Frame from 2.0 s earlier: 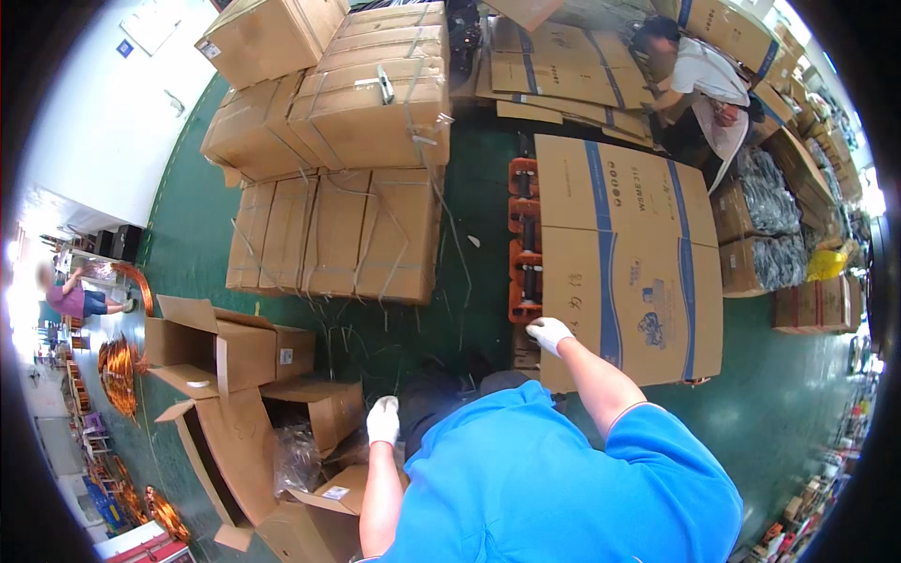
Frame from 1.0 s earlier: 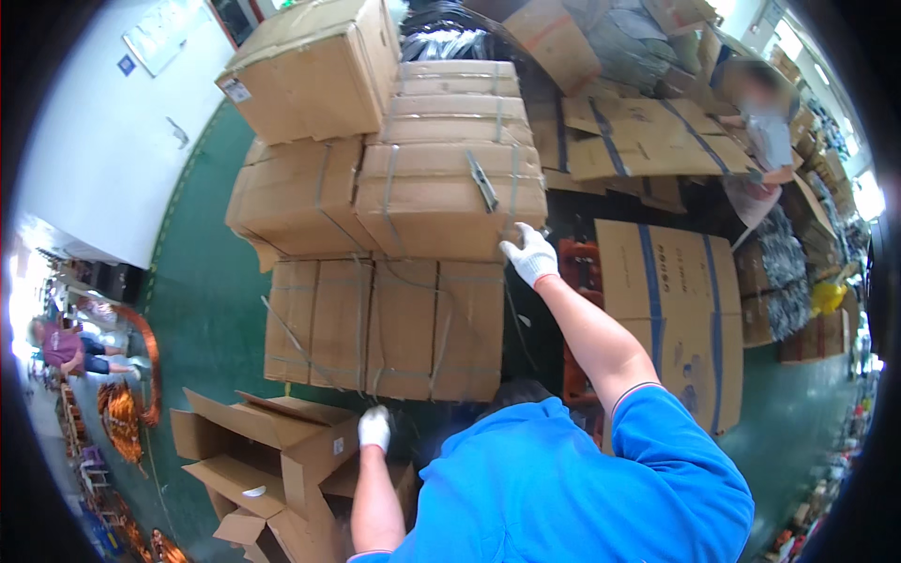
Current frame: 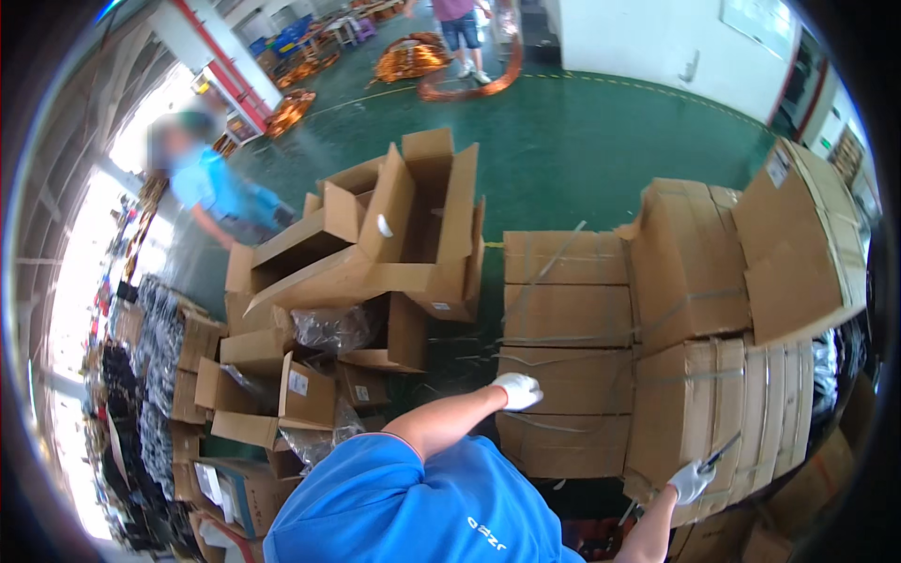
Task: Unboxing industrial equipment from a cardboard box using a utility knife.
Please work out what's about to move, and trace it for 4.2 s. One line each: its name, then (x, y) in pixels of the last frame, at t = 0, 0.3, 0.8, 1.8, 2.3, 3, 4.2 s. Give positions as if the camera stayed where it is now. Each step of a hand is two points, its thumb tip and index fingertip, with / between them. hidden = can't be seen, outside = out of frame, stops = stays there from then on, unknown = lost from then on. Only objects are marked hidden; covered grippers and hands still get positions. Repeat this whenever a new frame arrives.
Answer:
utility knife: (715, 456) (720, 460) (721, 446) (723, 437) (722, 438) (721, 445) (832, 391)
brown cardboard equipment box: (791, 253) (791, 253) (791, 253) (803, 258) (805, 269) (808, 287) (722, 340)
left hand: (542, 394)/(534, 393) (481, 407)/(474, 405) (489, 375)/(482, 370) (844, 224)/(845, 217) unknown
right hand: (702, 462)/(714, 466) (707, 466)/(716, 471) (708, 445)/(705, 452) (702, 441)/(710, 448) (702, 443)/(707, 450) (699, 460)/(707, 464) (826, 396)/(824, 394)

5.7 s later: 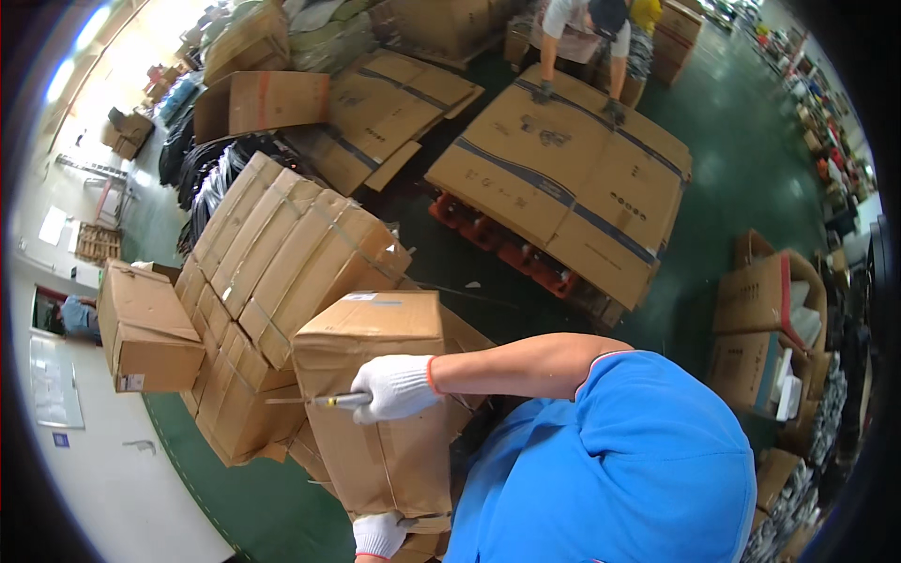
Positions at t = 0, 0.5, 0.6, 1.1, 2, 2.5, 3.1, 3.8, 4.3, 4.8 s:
utility knife: (332, 401) (443, 348) (444, 349) (464, 328) (471, 286) (460, 308) (457, 327) (481, 289) (455, 286) (394, 397)
brown cardboard equipment box: (380, 408) (427, 393) (423, 391) (416, 375) (422, 387) stops
left hand: (412, 521)/(399, 521) (394, 484)/(379, 479) (384, 478)/(369, 472) (408, 423)/(395, 416) (457, 351)/(464, 352) (461, 346)/(464, 348) (462, 350)/(464, 354) (496, 342)/(488, 349) (384, 451)/(369, 462) (379, 439)/(381, 439)
right hand: (363, 422)/(377, 414) (444, 370)/(456, 374) (445, 371)/(455, 375) (455, 346)/(456, 352) (482, 300)/(489, 304) (477, 306)/(464, 298) (473, 310)/(462, 314) (500, 288)/(485, 287) (482, 289)/(466, 279) (409, 401)/(397, 394)

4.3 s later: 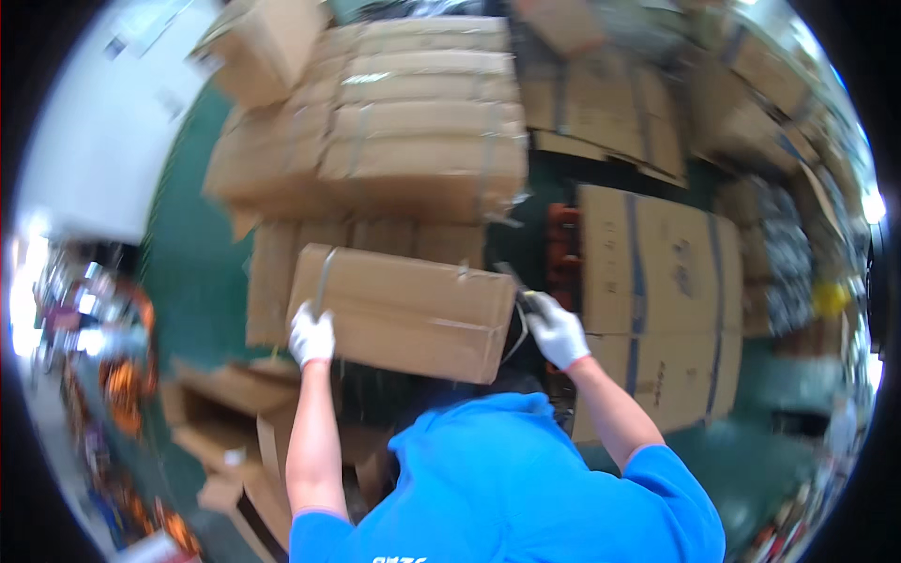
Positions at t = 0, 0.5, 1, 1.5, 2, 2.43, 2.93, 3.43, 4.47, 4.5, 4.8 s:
utility knife: (520, 289) (384, 296) (364, 291) (362, 297) (504, 290) (528, 352) (521, 340) (531, 374) (321, 253) (318, 254) (306, 266)
left hand: (326, 312)/(307, 304) (334, 299)/(335, 300) (344, 301)/(347, 306) (344, 306)/(347, 312) (307, 333)/(283, 321) (454, 322)/(456, 305) (443, 322)/(443, 307) (382, 317)/(372, 301) (326, 310)/(316, 311) stops
right hand: (531, 316)/(533, 295) (389, 313)/(388, 297) (379, 302)/(373, 284) (384, 305)/(372, 290) (504, 314)/(510, 299) (530, 369)/(535, 356) (524, 351)/(524, 343) (542, 385)/(538, 375) (328, 250)/(325, 244) (323, 249)/(321, 244) (306, 249)/(306, 253)

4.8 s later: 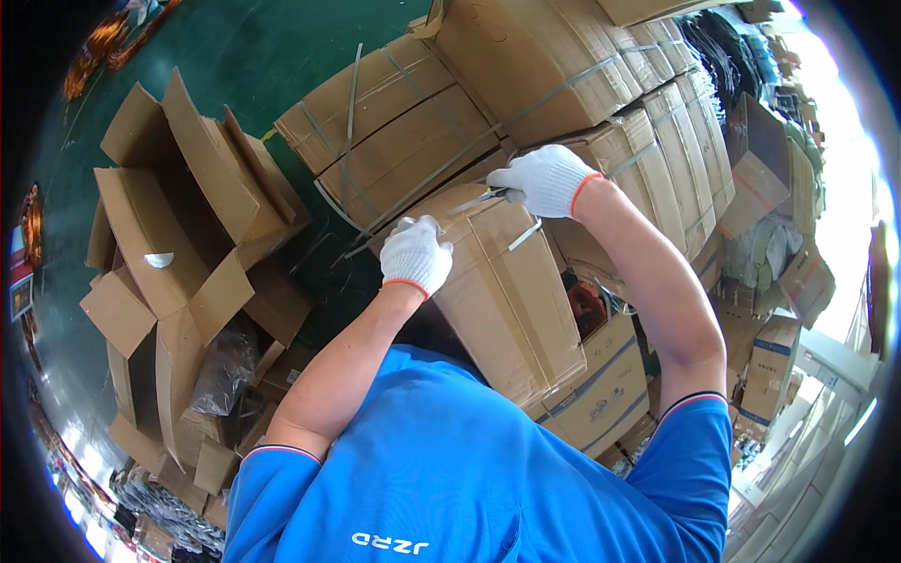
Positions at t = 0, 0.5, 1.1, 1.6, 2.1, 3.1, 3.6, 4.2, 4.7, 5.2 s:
utility knife: (487, 196) (472, 194) (506, 186) (494, 189) (532, 205) (527, 248) (532, 250) (523, 262) (577, 319) (557, 272)
brown cardboard equipment box: (500, 296) (499, 296) (503, 295) (502, 299) (503, 303) (488, 297) (488, 300) (492, 310) (496, 326) (469, 295)
left hand: (446, 248)/(431, 235) (447, 248)/(437, 239) (445, 251)/(438, 243) (445, 252)/(439, 242) (451, 247)/(437, 229) (450, 232)/(446, 224) (457, 277)/(451, 245) (468, 349)/(470, 327) (433, 375)/(450, 366) (429, 361)/(429, 354)
right hand: (514, 189)/(500, 183) (497, 173)/(491, 177) (535, 168)/(529, 172) (526, 173)/(518, 176) (542, 229)/(547, 212) (508, 269)/(525, 267) (519, 276)/(535, 271) (509, 291)/(530, 275) (585, 334)/(591, 329) (548, 289)/(555, 283)

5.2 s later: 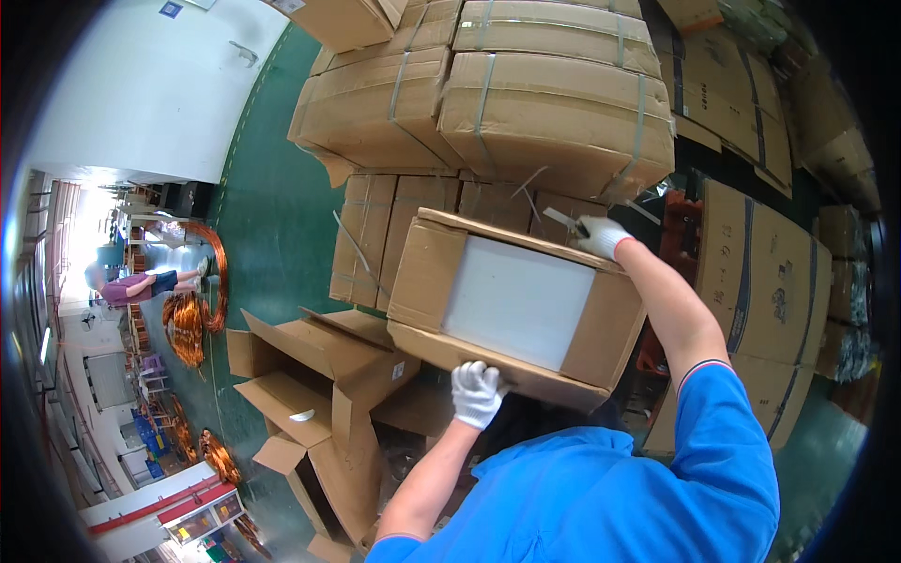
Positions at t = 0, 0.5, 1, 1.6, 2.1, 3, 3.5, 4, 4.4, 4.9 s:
utility knife: (569, 222) (599, 227) (570, 290) (674, 334) (655, 337) (629, 314) (646, 324) (638, 329) (642, 331) (650, 314)
brown cardboard equipment box: (514, 305) (515, 295) (509, 297) (523, 288) (533, 306) (525, 289) stops
white foam packing lid: (517, 303) (517, 303) (517, 303) (517, 303) (517, 303) (524, 287) (522, 287) (533, 281) stops
left hand: (508, 383)/(494, 377) (471, 346)/(452, 317) (430, 288)/(424, 246) (373, 277)/(379, 275) (428, 267)/(419, 248) (442, 249)/(432, 248) (424, 253)/(412, 245) (435, 264)/(422, 252) (424, 270)/(415, 258) (371, 297)/(368, 287)
right hand: (573, 243)/(580, 231) (611, 235)/(612, 215) (577, 321)/(595, 280) (667, 358)/(665, 359) (651, 346)/(653, 342) (615, 319)/(631, 306) (633, 320)/(636, 311) (619, 333)/(643, 314) (616, 333)/(622, 317) (628, 323)/(622, 317)

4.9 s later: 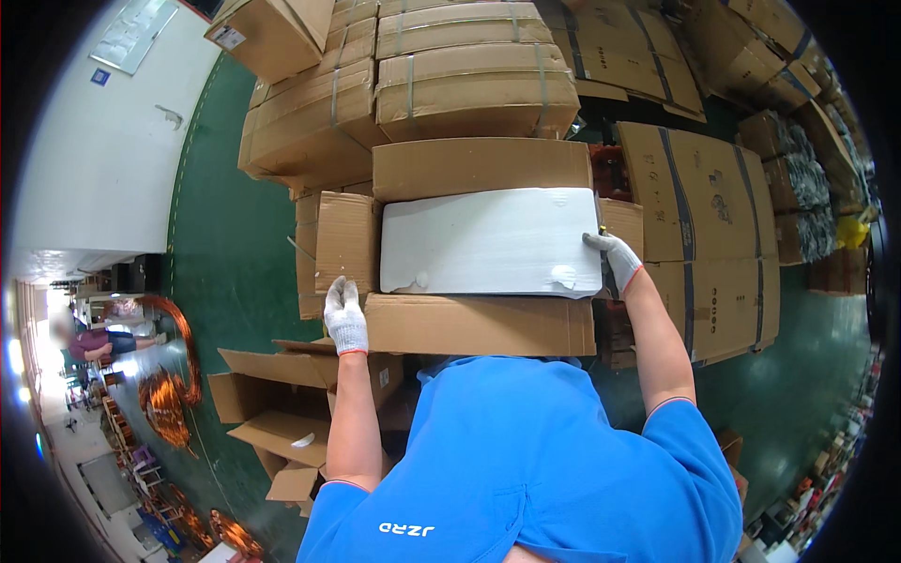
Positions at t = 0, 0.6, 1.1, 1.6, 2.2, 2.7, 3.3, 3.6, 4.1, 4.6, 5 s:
utility knife: (601, 225) (654, 209) (703, 316) (627, 530) outside (659, 477) (642, 436) (683, 367) (523, 128) (465, 78) (465, 78)
white foam packing lid: (490, 243) (522, 129) (663, 162) (683, 472) outside outside outside hidden hidden hidden hidden
left hand: (350, 281)/(344, 276) (342, 281)/(344, 275) (464, 244)/(467, 233) (553, 203)/(556, 196) (638, 359)/(639, 345) (654, 401)/(659, 378) (526, 365)/(522, 349) (447, 276)/(436, 264) (451, 262)/(439, 249) (407, 258)/(389, 254) (407, 247)/(400, 255)
right hand: (584, 236)/(579, 237) (652, 216)/(629, 208) (709, 307)/(703, 294) (643, 517)/(639, 520) outside (650, 478)/(651, 478) (638, 431)/(640, 429) (673, 362)/(680, 356) (523, 149)/(530, 133) (536, 179)/(543, 171) (558, 258)/(574, 258)

